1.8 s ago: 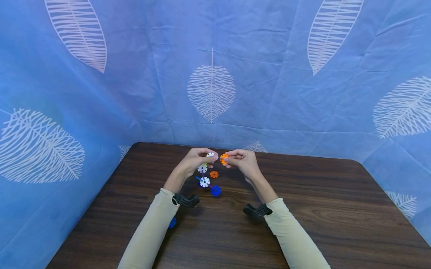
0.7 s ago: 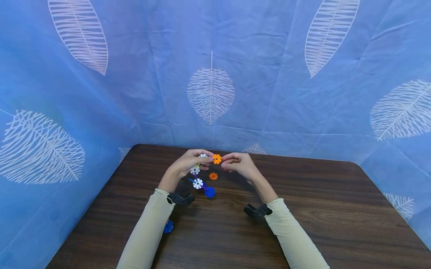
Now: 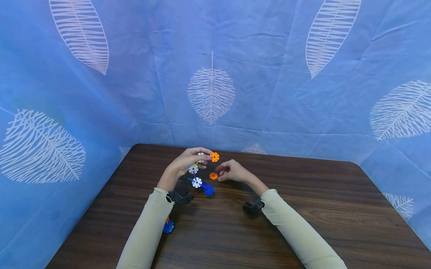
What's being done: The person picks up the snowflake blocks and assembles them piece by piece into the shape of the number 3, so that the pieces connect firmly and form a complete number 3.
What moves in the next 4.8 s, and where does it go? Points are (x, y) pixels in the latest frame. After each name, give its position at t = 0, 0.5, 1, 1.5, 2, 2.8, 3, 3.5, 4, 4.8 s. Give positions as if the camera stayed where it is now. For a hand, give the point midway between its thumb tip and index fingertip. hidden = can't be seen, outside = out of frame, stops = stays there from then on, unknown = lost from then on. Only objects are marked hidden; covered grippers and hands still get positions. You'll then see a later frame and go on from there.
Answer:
multicolored snowflake block assembly: (196, 182) (196, 182) (196, 182) (197, 183) (197, 183) (201, 183) (201, 183) (200, 184) (203, 187) (205, 191)
orange snowflake block: (213, 176) (213, 176) (215, 177) (216, 178) (221, 171) (221, 157) stops
right hand: (221, 175) (219, 176) (219, 177) (221, 177) (225, 168) (228, 157) stops

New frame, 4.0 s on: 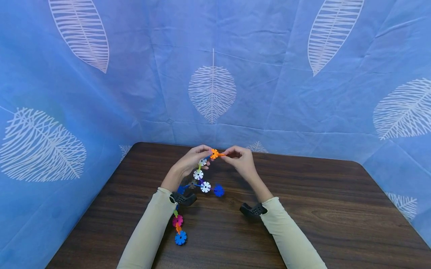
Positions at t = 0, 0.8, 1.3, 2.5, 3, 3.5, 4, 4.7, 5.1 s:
multicolored snowflake block assembly: (204, 186) (206, 190) (205, 190) (198, 189) (195, 188) (196, 192) (198, 192) (199, 190) (200, 188)
orange snowflake block: (214, 154) (213, 157) (213, 158) (207, 157) (204, 156) (209, 159) (211, 160) (210, 157) (208, 154)
orange snowflake block: (221, 155) (220, 157) (221, 158) (213, 157) (211, 157) (215, 161) (217, 162) (216, 159) (215, 157)
dark blue snowflake block: (202, 183) (202, 183) (202, 183) (202, 183) (202, 183) (203, 185) (213, 183) (222, 173) (224, 167)
right hand: (227, 155) (226, 157) (226, 158) (220, 166) (211, 181) (208, 185) (217, 183) (227, 171) (229, 164)

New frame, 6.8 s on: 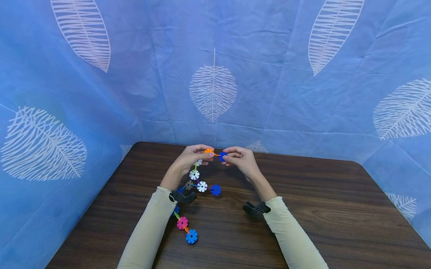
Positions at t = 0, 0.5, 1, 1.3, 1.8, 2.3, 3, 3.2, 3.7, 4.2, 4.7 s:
multicolored snowflake block assembly: (201, 187) (200, 186) (201, 187) (201, 188) (201, 188) (202, 189) (204, 187) (204, 187) (202, 188) (204, 186) (211, 180)
orange snowflake block: (209, 152) (209, 151) (210, 152) (211, 152) (211, 153) (213, 153) (212, 151) (211, 151) (212, 153) (214, 152) (224, 151)
orange snowflake block: (217, 155) (216, 155) (218, 156) (218, 156) (219, 157) (220, 157) (220, 155) (219, 155) (219, 157) (221, 157) (231, 154)
dark blue snowflake block: (223, 156) (223, 157) (224, 157) (225, 158) (225, 158) (226, 159) (225, 156) (224, 156) (224, 160) (226, 159) (235, 157)
left hand: (218, 152) (218, 152) (220, 153) (220, 153) (221, 154) (222, 155) (221, 153) (221, 152) (221, 154) (222, 154) (210, 156)
right hand: (228, 154) (228, 155) (230, 155) (231, 155) (231, 155) (231, 155) (230, 153) (229, 153) (230, 158) (232, 157) (241, 154)

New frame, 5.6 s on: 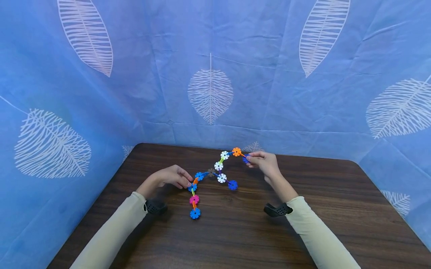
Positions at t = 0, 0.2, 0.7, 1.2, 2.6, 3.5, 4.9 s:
orange snowflake block: (236, 152) (238, 154) (243, 159) (249, 169) (253, 178) (253, 187) (252, 200)
orange snowflake block: (242, 155) (244, 157) (249, 162) (254, 173) (255, 184) (253, 193) (248, 206)
dark blue snowflake block: (246, 159) (248, 161) (253, 166) (257, 177) (257, 190) (252, 198) (244, 210)
left hand: (196, 183) (198, 186) (200, 184) (201, 175) (197, 176) (196, 180) (203, 169)
right hand: (253, 156) (254, 158) (259, 163) (263, 175) (264, 178) (260, 187) (256, 189)

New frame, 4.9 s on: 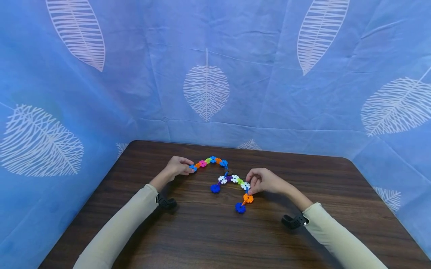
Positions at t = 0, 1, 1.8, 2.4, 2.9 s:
orange snowflake block: (248, 198) (242, 211) (233, 214) stops
orange snowflake block: (244, 203) (235, 214) (226, 214) stops
dark blue snowflake block: (240, 208) (229, 217) (218, 215) stops
left hand: (199, 167) (208, 164) (214, 163) stops
right hand: (252, 187) (249, 200) (246, 205) stops

